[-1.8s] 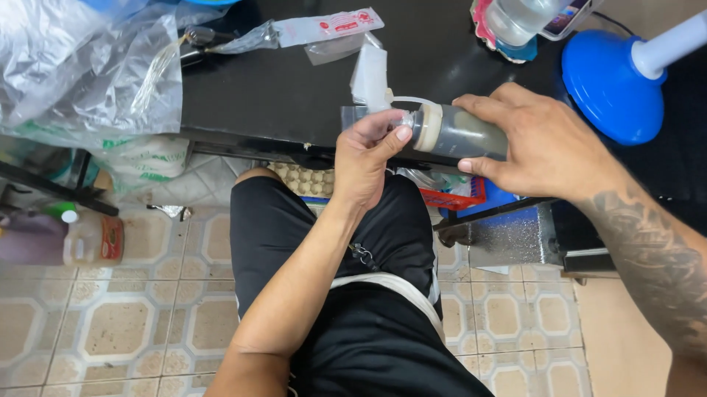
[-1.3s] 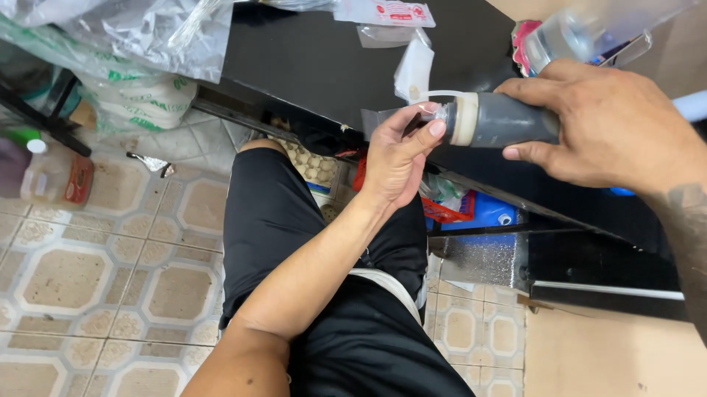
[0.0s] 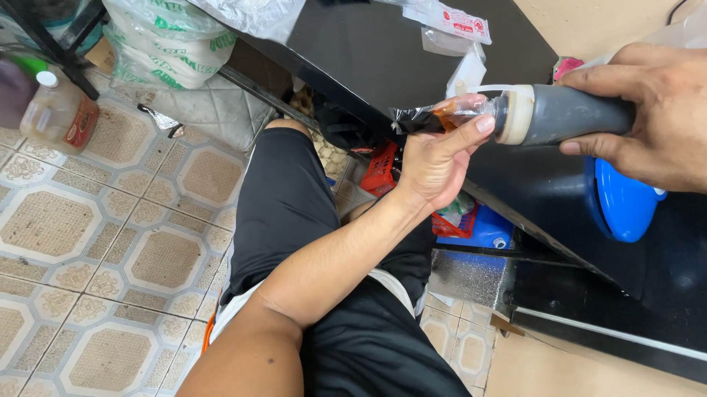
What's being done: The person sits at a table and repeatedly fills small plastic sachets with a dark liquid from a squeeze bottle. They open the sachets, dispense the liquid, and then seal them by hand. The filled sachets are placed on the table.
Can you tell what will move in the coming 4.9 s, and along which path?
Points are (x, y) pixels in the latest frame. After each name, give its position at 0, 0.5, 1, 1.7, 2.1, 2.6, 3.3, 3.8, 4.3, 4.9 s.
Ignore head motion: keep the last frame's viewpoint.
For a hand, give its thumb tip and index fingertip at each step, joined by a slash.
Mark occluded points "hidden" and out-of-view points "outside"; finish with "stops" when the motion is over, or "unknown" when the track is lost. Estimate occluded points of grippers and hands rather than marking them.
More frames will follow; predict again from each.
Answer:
squeeze bottle of dark liquid: (561, 115) (561, 115) (559, 118) (577, 123) (570, 99) (582, 55) (570, 67) stops
clear plastic sachet: (435, 116) (437, 118) (437, 120) (475, 94) (524, 31) (534, 14) (503, 196) (545, 213) (555, 220) (600, 227)
left hand: (486, 125)/(480, 104) (486, 125)/(480, 104) (488, 126)/(480, 106) (520, 89)/(522, 83) (561, 27)/(554, 21) (540, 11)/(540, 9) (441, 228)/(442, 242) (546, 212)/(527, 227) (558, 229)/(520, 244) (592, 240)/(544, 251)
right hand: (569, 148)/(565, 80) (570, 148)/(563, 82) (568, 149)/(560, 86) (563, 158)/(588, 101) (545, 123)/(585, 89) (560, 62)/(608, 50) (581, 189)/(573, 186) (558, 201)/(564, 212) (576, 191)/(579, 209) (632, 188)/(638, 197)

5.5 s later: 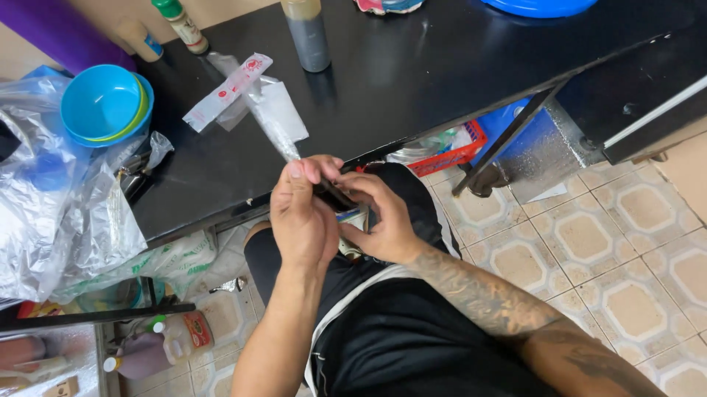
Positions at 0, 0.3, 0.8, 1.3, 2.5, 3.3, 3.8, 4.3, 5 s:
clear plastic sachet: (306, 171) (315, 168) (344, 163) (340, 180) (331, 196) (387, 292) (395, 297) (369, 233) (372, 204)
left hand: (294, 163)/(319, 187) (304, 164)/(331, 185) (345, 161)/(370, 183) (333, 169)/(357, 186) (322, 187)/(343, 199) (385, 280)/(377, 304) (407, 313)/(408, 302) (363, 271)/(355, 277) (362, 219)/(361, 220)
right hand: (331, 224)/(343, 179) (357, 217)/(353, 206) (383, 192)/(376, 176) (368, 211)/(374, 190) (366, 216)/(363, 206) (398, 296)/(410, 298) (400, 284)/(412, 285) (371, 217)/(385, 228) (374, 233)/(370, 230)

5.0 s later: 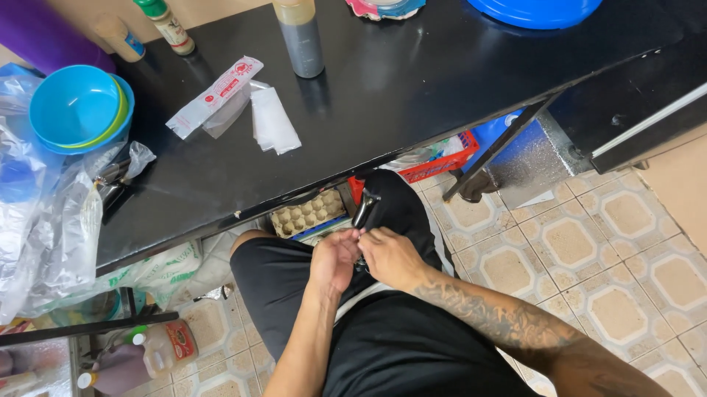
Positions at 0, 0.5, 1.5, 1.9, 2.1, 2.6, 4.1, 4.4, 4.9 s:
clear plastic sachet: (363, 215) (357, 228) (362, 250) (355, 251) (355, 253) (325, 256) (145, 180) stops
clear plastic sachet: (228, 114) (228, 114) (228, 114) (228, 114) (228, 114) (228, 114) (242, 104) (244, 106) (247, 90)
left hand: (352, 231)/(352, 231) (358, 232)/(367, 223) (357, 243)/(351, 235) (347, 238)/(347, 229) (349, 237)/(348, 228) (312, 231)/(310, 226) (236, 116)/(227, 120) (233, 109)/(237, 107) (207, 64)/(202, 103)
right hand: (365, 246)/(361, 242) (365, 232)/(361, 234) (370, 244)/(359, 240) (367, 256)/(355, 257) (359, 266)/(355, 272) (333, 272)/(332, 278) (368, 187)/(362, 183) (289, 150)/(292, 93) (269, 86)/(270, 97)

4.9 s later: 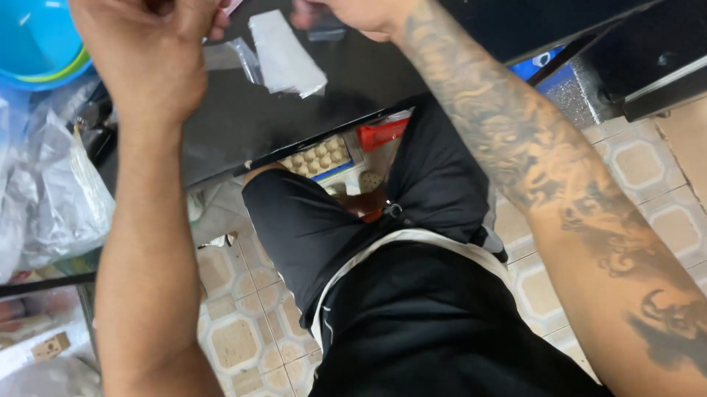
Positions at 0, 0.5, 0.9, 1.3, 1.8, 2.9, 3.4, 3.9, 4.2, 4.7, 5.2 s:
squeeze bottle of dark liquid: (325, 26) (325, 26) (325, 26) (325, 26) (325, 26) outside (329, 212) (342, 213) (352, 202) (370, 22) (377, 27)
clear plastic sachet: (260, 3) (310, 145) (307, 180) (343, 200) (354, 206) (199, 72) (187, 109) (253, 151) (294, 164) outside outside
left hand: outside/(209, 16) (267, 154)/(270, 163) (257, 181)/(262, 187) (302, 194)/(305, 205) (315, 211)/(312, 202) (188, 71)/(174, 42) (208, 113)/(180, 102) (303, 164)/(266, 141) (314, 178)/(314, 166) outside outside
right hand: outside/(286, 17) (343, 141)/(344, 158) (339, 182)/(340, 185) (373, 204)/(379, 207) (390, 197)/(395, 202) outside (332, 221)/(330, 163) (345, 233)/(341, 176) (356, 224)/(358, 169) (356, 55)/outside outside

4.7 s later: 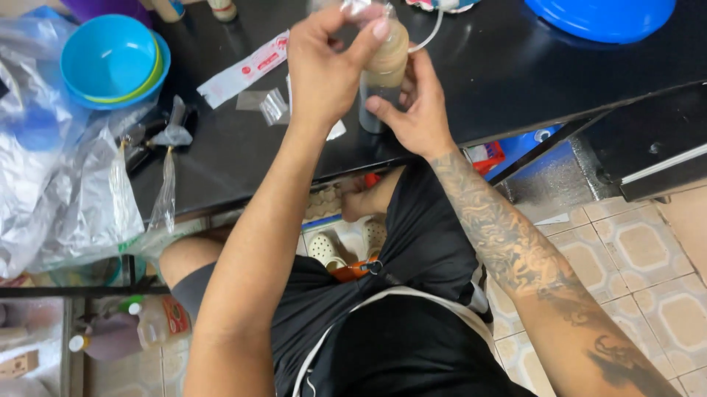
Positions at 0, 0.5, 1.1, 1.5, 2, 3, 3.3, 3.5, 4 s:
clear plastic sachet: (356, 10) (388, 2) (365, 12) (360, 24) (333, 47) (382, 26) (358, 31) (384, 25) (405, 40)
left hand: (383, 24)/(381, 13) outside (396, 2)/(355, 24) (393, 18)/outside (388, 20)/(377, 23) (386, 22)/(379, 28) (403, 2)/(392, 11) (408, 11)/(389, 25) (396, 13)/(391, 13)
right hand: (368, 103)/(394, 46) (383, 11)/(388, 13) (390, 11)/(399, 22) (399, 13)/(397, 20) (388, 15)/(392, 7) (390, 8)/outside (381, 11)/(391, 18) (384, 20)/(397, 11) (388, 17)/(393, 29)

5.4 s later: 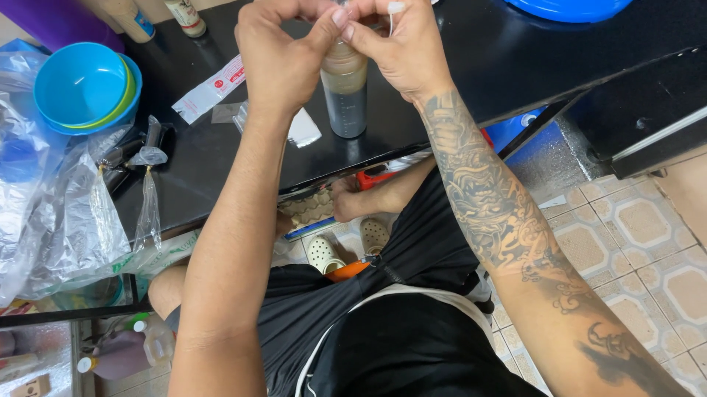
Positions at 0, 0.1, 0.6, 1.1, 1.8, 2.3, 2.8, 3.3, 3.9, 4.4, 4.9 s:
squeeze bottle of dark liquid: (345, 87) (345, 87) (346, 83) (343, 83) (266, 63) (214, 71) (207, 60) (212, 48) (229, 41) (242, 45) (282, 60)
clear plastic sachet: (344, 9) (346, 10) (332, 12) (321, 15) (218, 101) (183, 138) (158, 159) (160, 164) (167, 167) (169, 168) (218, 136)
left hand: (343, 8)/(339, 19) (347, 9)/(342, 24) (340, 14)/(329, 23) (340, 27)/(328, 29) (238, 99)/(220, 85) (197, 108)/(177, 107) (160, 125)/(151, 122) (157, 127)/(151, 120) (163, 125)/(156, 115) (169, 126)/(163, 118) (231, 98)/(219, 92)
right hand: (338, 24)/(343, 27) (342, 28)/(347, 29) (325, 91)/(337, 45) (319, 108)/(338, 67) (318, 77)/(294, 29) (276, 72)/(247, 30) (269, 58)/(212, 21) (276, 47)/(217, 9) (291, 45)/(233, 2) (298, 47)/(253, 5) (326, 70)/(296, 25)

